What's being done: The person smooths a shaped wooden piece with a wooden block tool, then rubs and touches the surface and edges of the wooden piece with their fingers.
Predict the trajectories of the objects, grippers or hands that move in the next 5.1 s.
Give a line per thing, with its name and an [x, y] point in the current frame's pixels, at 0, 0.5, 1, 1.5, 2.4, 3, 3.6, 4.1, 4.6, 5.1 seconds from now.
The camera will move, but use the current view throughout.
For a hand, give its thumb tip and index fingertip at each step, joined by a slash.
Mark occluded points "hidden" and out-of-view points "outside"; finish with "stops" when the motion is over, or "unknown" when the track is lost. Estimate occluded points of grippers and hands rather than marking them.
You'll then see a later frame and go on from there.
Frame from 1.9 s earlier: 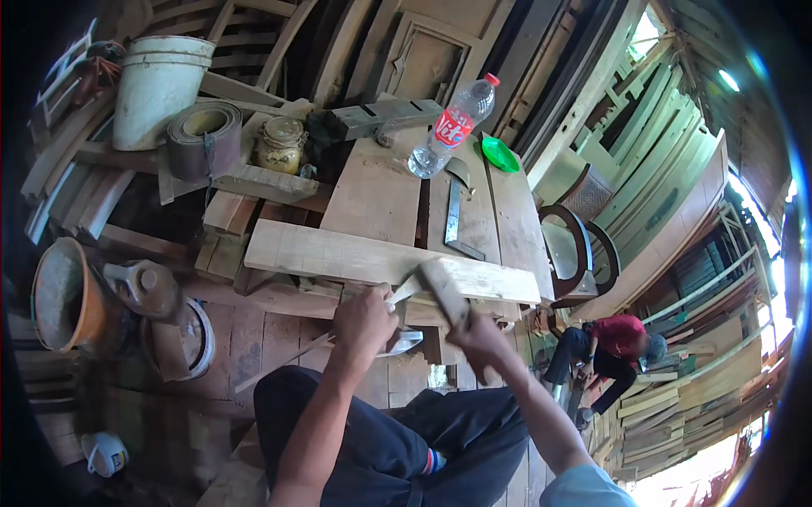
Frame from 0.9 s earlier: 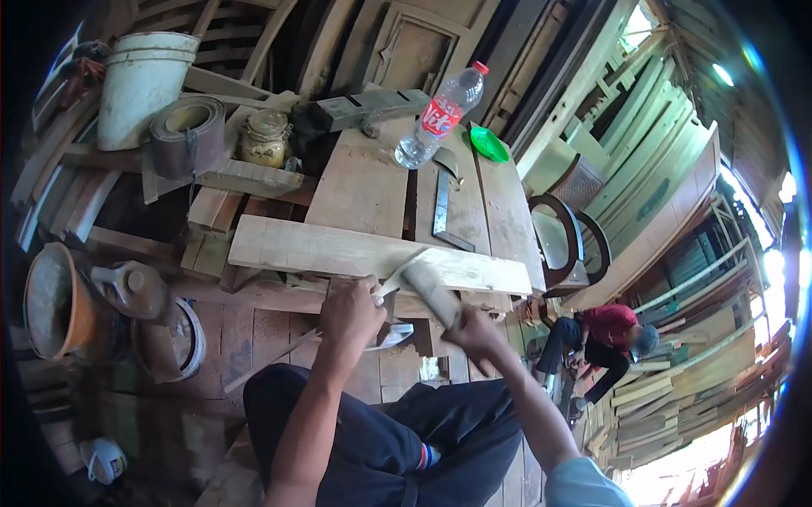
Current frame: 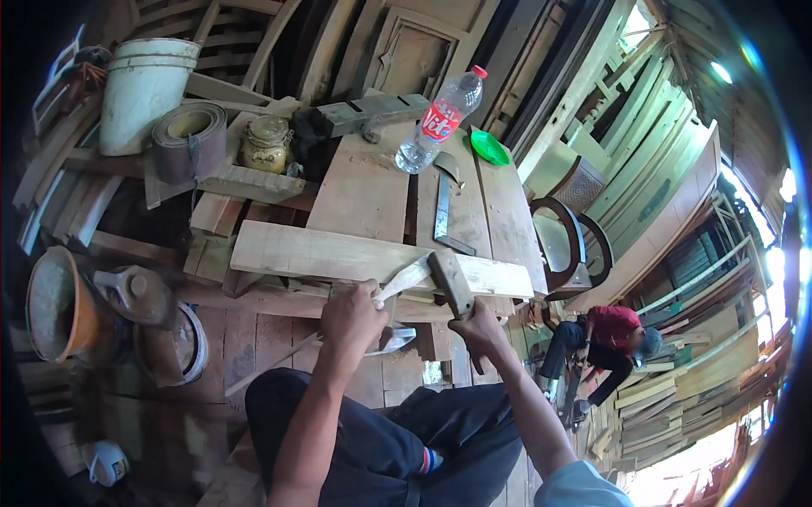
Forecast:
wooden sanding block: [454, 289] [432, 309] [422, 316] [444, 291] [423, 297] [420, 312] [419, 309] [439, 289] [460, 277] [436, 297]

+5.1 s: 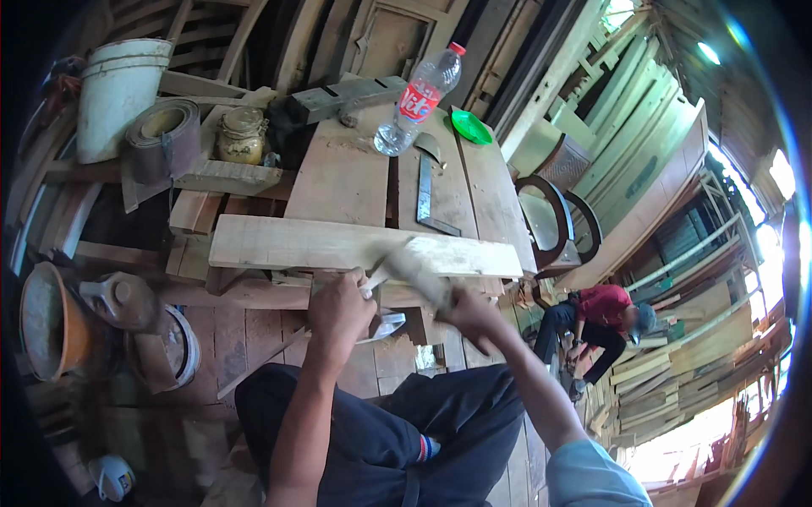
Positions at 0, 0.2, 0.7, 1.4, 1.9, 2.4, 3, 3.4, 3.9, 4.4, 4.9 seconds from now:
wooden sanding block: [421, 280] [412, 289] [435, 262] [410, 296] [429, 276] [443, 261] [441, 264] [410, 294] [439, 270] [442, 259] [429, 272]
right hand: [437, 306]/[449, 297] [430, 312]/[440, 299] [436, 302]/[444, 294] [427, 320]/[437, 303] [429, 313]/[442, 294] [438, 307]/[450, 293] [434, 306]/[447, 290] [431, 320]/[440, 302] [432, 311]/[445, 294] [439, 302]/[450, 294] [437, 301]/[450, 288]

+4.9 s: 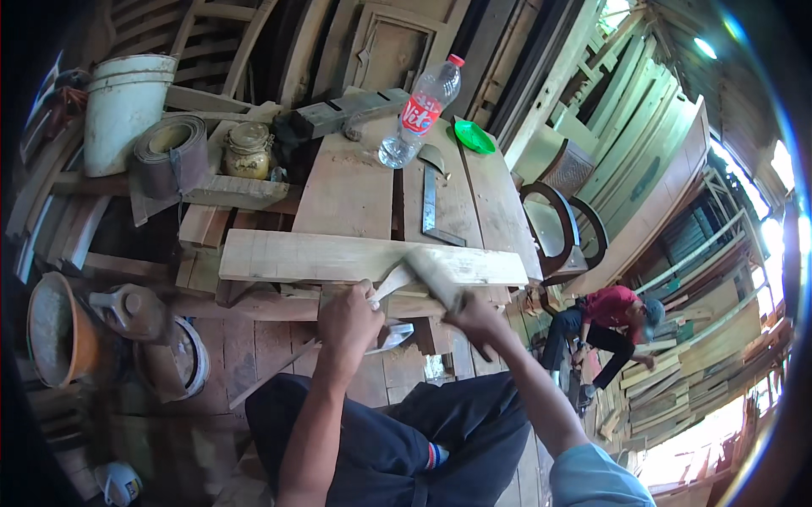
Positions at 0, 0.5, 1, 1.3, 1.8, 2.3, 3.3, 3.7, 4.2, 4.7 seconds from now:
wooden sanding block: [436, 283] [419, 304] [427, 295] [418, 302] [447, 270] [441, 279] [443, 279] [418, 300] [424, 292] [442, 277]
right hand: [445, 311]/[457, 298] [438, 324]/[446, 316] [436, 329]/[446, 312] [436, 327]/[448, 311] [446, 312]/[455, 305] [442, 314]/[453, 303] [443, 316]/[454, 312] [441, 324]/[452, 311] [438, 327]/[448, 309] [440, 317]/[448, 309]

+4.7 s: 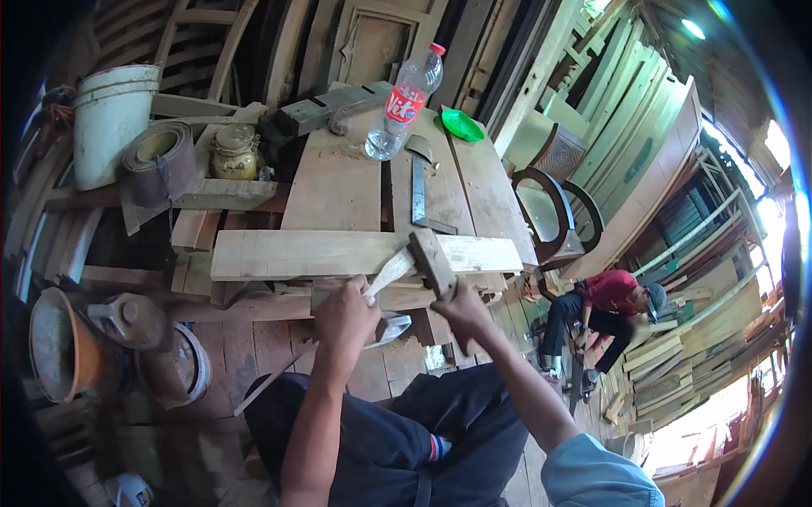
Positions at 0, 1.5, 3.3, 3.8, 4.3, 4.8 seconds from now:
wooden sanding block: [435, 266] [429, 278] [399, 290] [410, 284] [388, 293] [391, 295]
long-handled wooden spatula piece: [372, 292] [379, 287] [358, 287] [351, 283] [339, 286] [343, 286]
left hand: [368, 298]/[366, 293] [369, 300]/[367, 294] [354, 294]/[351, 290] [346, 294]/[342, 292] [338, 294]/[332, 292] [342, 287]/[339, 283]
right hand: [435, 306]/[443, 298] [437, 315]/[449, 308] [421, 303]/[439, 297] [414, 313]/[431, 314] [403, 310]/[419, 309] [408, 309]/[425, 303]

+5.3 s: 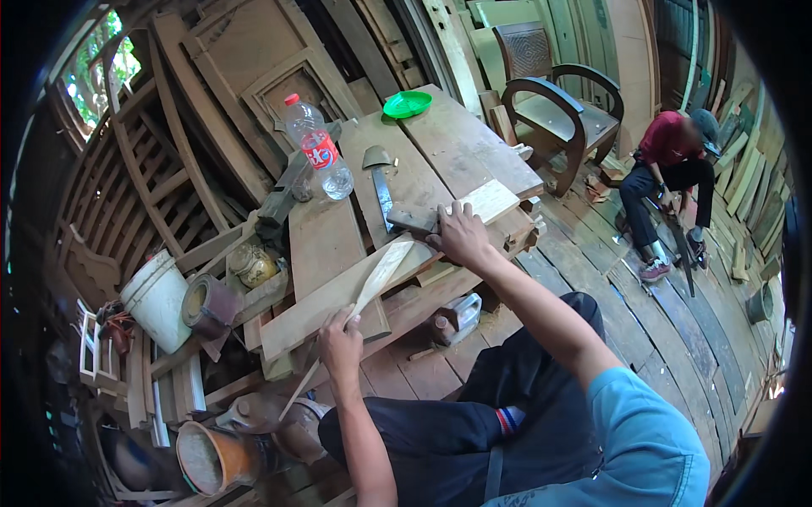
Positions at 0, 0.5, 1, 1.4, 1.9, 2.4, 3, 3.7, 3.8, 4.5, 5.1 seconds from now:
wooden sanding block: [421, 221] [448, 227] stops
long-handled wooden spatula piece: [359, 305] [377, 306] stops
left hand: [356, 315]/[352, 305] [372, 318]/[371, 302] stops
right hand: [430, 244]/[442, 214] [421, 291]/[416, 254] [425, 295]/[416, 257] [421, 310]/[400, 276] [418, 316]/[403, 275] [418, 316]/[401, 278] [435, 293]/[425, 250] [431, 295]/[412, 259] [430, 296]/[412, 259] [425, 305]/[402, 272] [426, 308]/[405, 272]

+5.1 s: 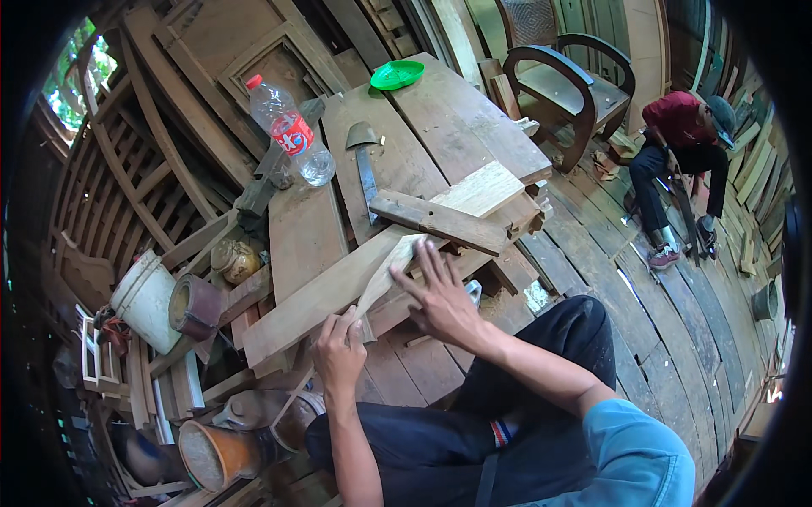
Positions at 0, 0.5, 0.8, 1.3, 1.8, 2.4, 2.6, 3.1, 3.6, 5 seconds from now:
left hand: [357, 323]/[353, 309] [356, 324]/[352, 310] [355, 325]/[351, 310] [349, 325]/[346, 310] [352, 325]/[351, 310] [353, 324]/[351, 310] [350, 325]/[348, 312] [350, 325]/[347, 312] [352, 325]/[350, 311] [352, 325]/[345, 324]
right hand: [415, 308]/[390, 271] [404, 324]/[373, 292] [416, 301]/[391, 266] [408, 319]/[378, 287] [412, 310]/[382, 278] [417, 297]/[397, 259] [408, 315]/[388, 274] unknown

